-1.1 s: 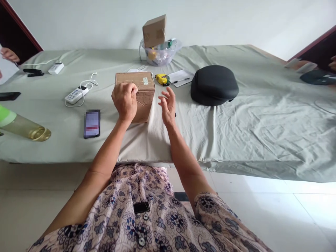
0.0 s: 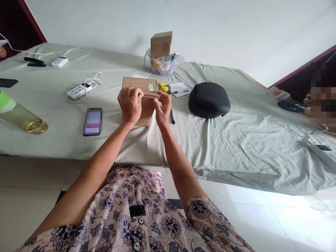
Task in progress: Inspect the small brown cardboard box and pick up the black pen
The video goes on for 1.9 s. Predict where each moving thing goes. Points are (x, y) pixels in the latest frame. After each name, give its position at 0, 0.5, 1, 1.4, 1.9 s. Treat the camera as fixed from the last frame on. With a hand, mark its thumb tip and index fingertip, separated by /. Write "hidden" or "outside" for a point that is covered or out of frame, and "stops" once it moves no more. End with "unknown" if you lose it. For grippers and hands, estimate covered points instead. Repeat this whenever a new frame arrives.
right hand: (157, 97)/(157, 91) (167, 118)/(164, 117) (169, 112)/(168, 106) (159, 113)/(156, 112) (165, 112)/(160, 108)

